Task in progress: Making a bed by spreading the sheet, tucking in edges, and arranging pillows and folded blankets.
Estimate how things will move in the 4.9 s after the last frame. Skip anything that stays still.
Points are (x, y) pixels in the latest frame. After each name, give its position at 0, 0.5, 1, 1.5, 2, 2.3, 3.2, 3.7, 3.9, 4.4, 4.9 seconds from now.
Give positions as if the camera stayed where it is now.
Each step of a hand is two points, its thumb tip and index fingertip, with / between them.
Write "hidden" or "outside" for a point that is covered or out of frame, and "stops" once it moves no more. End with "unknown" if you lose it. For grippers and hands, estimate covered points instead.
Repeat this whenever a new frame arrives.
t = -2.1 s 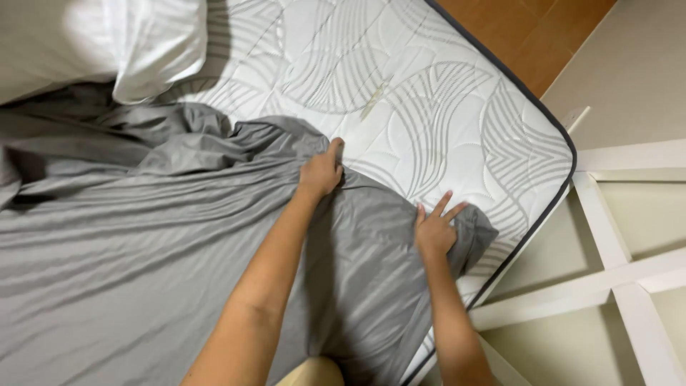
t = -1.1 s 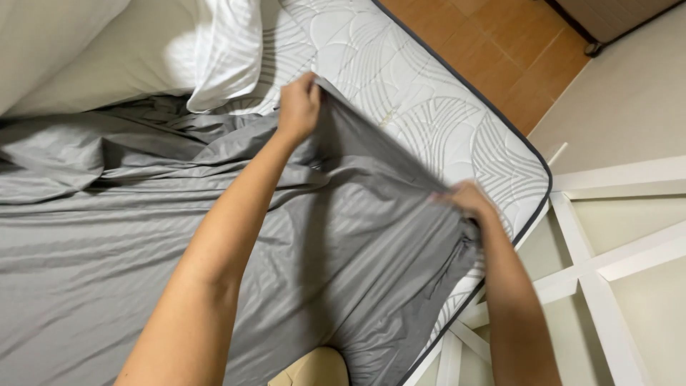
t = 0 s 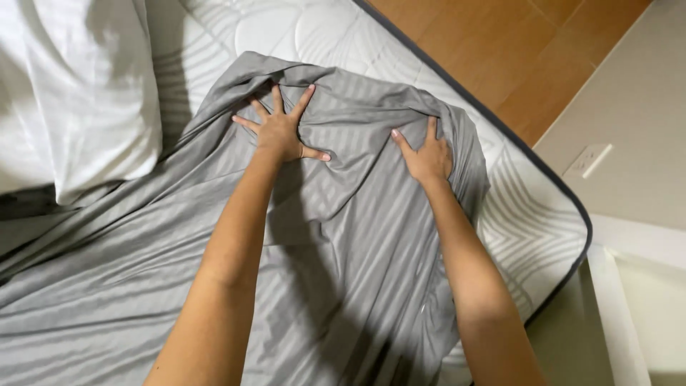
gray fitted sheet: (311, 247) (333, 198) (337, 168) (301, 140) (301, 140) (301, 140) (301, 140) (283, 248) (297, 225) (272, 224) (286, 239)
left hand: (326, 165)/(312, 87) (316, 116)/(313, 35) (322, 107)/(318, 28) outside outside outside outside (372, 201)/(372, 236) (417, 223)/(429, 258) (493, 260)/(478, 280) (529, 237)/(519, 267)
right hand: (390, 138)/(432, 114) (400, 69)/(451, 67) (415, 66)/(453, 68) (370, 10)/(378, 1) outside outside outside (301, 86)/(259, 103) (308, 94)/(263, 105) (490, 188)/(477, 218) (588, 168)/(578, 178)

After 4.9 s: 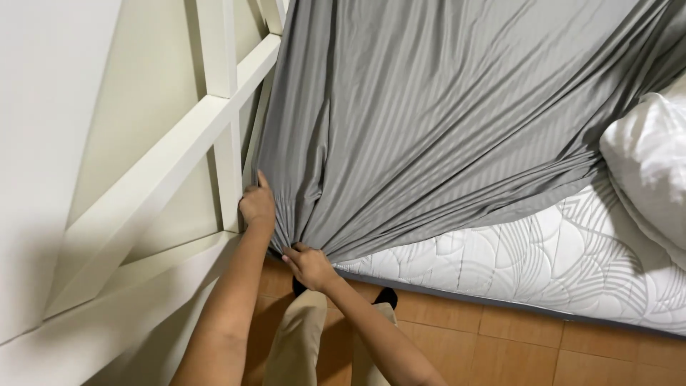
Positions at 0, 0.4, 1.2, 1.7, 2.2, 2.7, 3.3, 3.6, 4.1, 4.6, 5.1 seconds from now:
gray fitted sheet: (439, 107) (427, 110) (424, 116) (452, 128) (399, 142) (398, 145) (391, 140) (392, 132) (372, 150) (345, 160) (336, 159)
left hand: (259, 198)/(255, 171) (256, 231)/(251, 204) (281, 248)/(272, 231) (319, 184)/(325, 187) (256, 193)/(273, 186) (246, 231)/(242, 224) (250, 235)/(256, 235) (251, 234)/(258, 230) (240, 242)/(246, 237) (236, 247)/(241, 240) (289, 268)/(294, 263)
right hand: (284, 259)/(281, 251) (286, 268)/(270, 252) (342, 271)/(340, 261) (338, 285)/(340, 277) (319, 271)/(309, 250) (294, 293)/(282, 277) (266, 277)/(265, 274) (264, 286)/(262, 280) (265, 280)/(267, 280) (281, 293)/(274, 276) (349, 277)/(339, 264)

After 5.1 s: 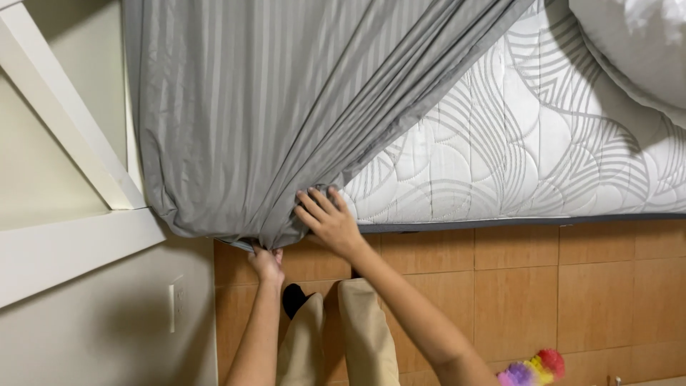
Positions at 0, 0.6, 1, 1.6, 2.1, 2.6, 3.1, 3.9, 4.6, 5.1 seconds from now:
gray fitted sheet: (279, 102) (294, 105) (272, 100) (300, 110) (298, 105) (357, 104) (367, 106) (374, 119) (335, 104) (294, 88)
left hand: (254, 239)/(260, 232) (295, 235)/(299, 232) (319, 241)/(330, 236) (333, 250)/(340, 237) (329, 237)/(336, 240) (200, 242)/(210, 240) (176, 235)/(188, 230) (170, 237)/(174, 229) (313, 242)/(312, 240) (370, 234)/(329, 251)
right hand: (312, 224)/(294, 210) (340, 270)/(349, 270) (442, 129)/(441, 128) (486, 238)/(459, 235) (447, 225)/(434, 227) (328, 251)/(322, 247) (211, 240)/(209, 248) (218, 242)/(213, 249) (452, 236)/(463, 236) (505, 192)/(502, 174)

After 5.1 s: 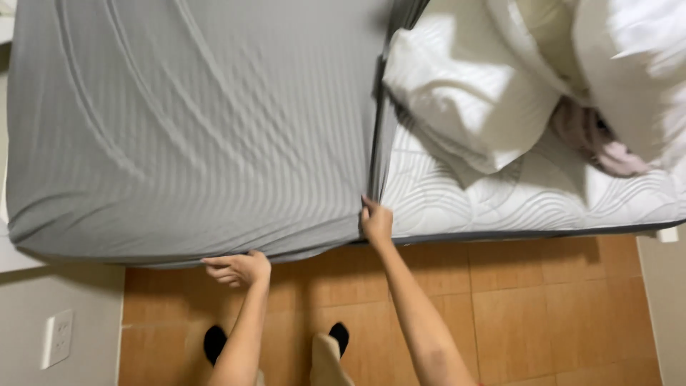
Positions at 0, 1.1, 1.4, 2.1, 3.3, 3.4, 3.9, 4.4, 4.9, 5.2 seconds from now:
gray fitted sheet: (204, 129) outside stops
white striped pillow: hidden outside outside outside outside (61, 8) (56, 5) outside stops
white striped pillow: (638, 91) (638, 91) (638, 91) (638, 91) (638, 91) (638, 91) (638, 91) (638, 91) outside outside
left hand: (249, 250)/(204, 265) (387, 56)/(373, 16) outside outside (111, 91)/(113, 82) (105, 144)/(97, 153) (165, 105)/(102, 50) outside (619, 5)/outside (633, 31)/outside
right hand: (364, 209)/(361, 194) outside outside outside outside (229, 11)/(224, 31) (181, 97)/(156, 51) outside (681, 2)/outside (660, 6)/(676, 17)

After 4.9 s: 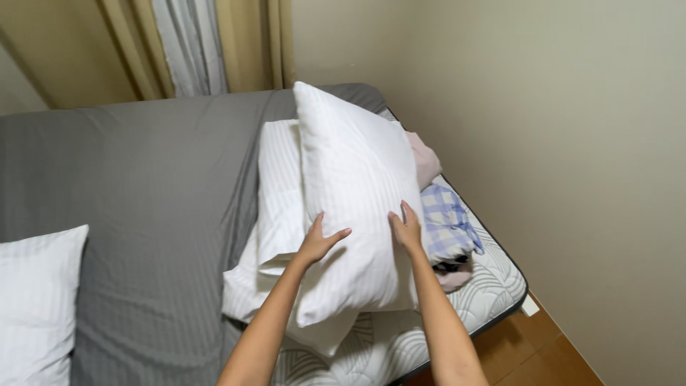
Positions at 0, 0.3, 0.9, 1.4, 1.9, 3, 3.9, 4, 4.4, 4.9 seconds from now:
white striped pillow: (359, 204) (364, 193) (363, 197) (304, 170) (62, 288) outside (6, 186) stops
left hand: (346, 237)/(314, 211) (364, 244)/(316, 209) (347, 239)/(306, 220) (247, 219)/(240, 205) outside outside outside outside outside (198, 240)/(181, 226)
right hand: (389, 212)/(404, 200) (386, 209)/(407, 204) (406, 211)/(405, 217) (375, 173)/(370, 169) (145, 261)/(150, 259) outside/(13, 181) outside/(18, 271) outside/(20, 286) (81, 350)/(80, 322) (283, 210)/(286, 184)

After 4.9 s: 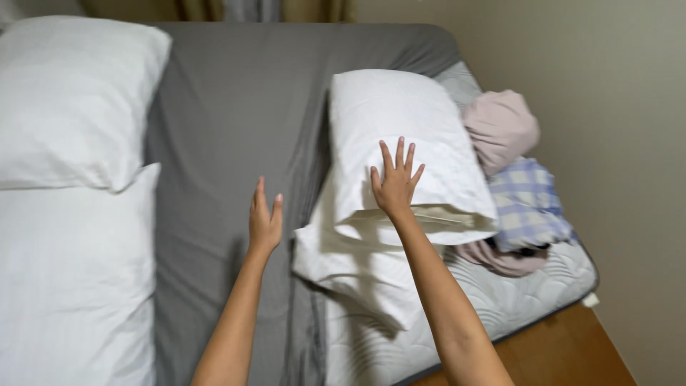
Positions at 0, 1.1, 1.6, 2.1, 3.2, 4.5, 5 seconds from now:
white striped pillow: (407, 155) (384, 166) (381, 166) (327, 177) outside (116, 254) hidden
white striped pillow: (359, 273) (359, 273) (359, 273) (359, 273) (359, 273) (384, 214) (383, 209)
left hand: (280, 197)/(260, 179) (320, 221)/(321, 214) (313, 242)/(307, 233) (212, 258)/(213, 249) outside (353, 254)/(335, 232) (356, 253)/(329, 230)
right hand: (370, 173)/(379, 144) (409, 182)/(415, 176) (427, 179)/(432, 180) (373, 175)/(358, 165) outside/(46, 343) (382, 240)/(405, 220) (388, 236)/(425, 218)

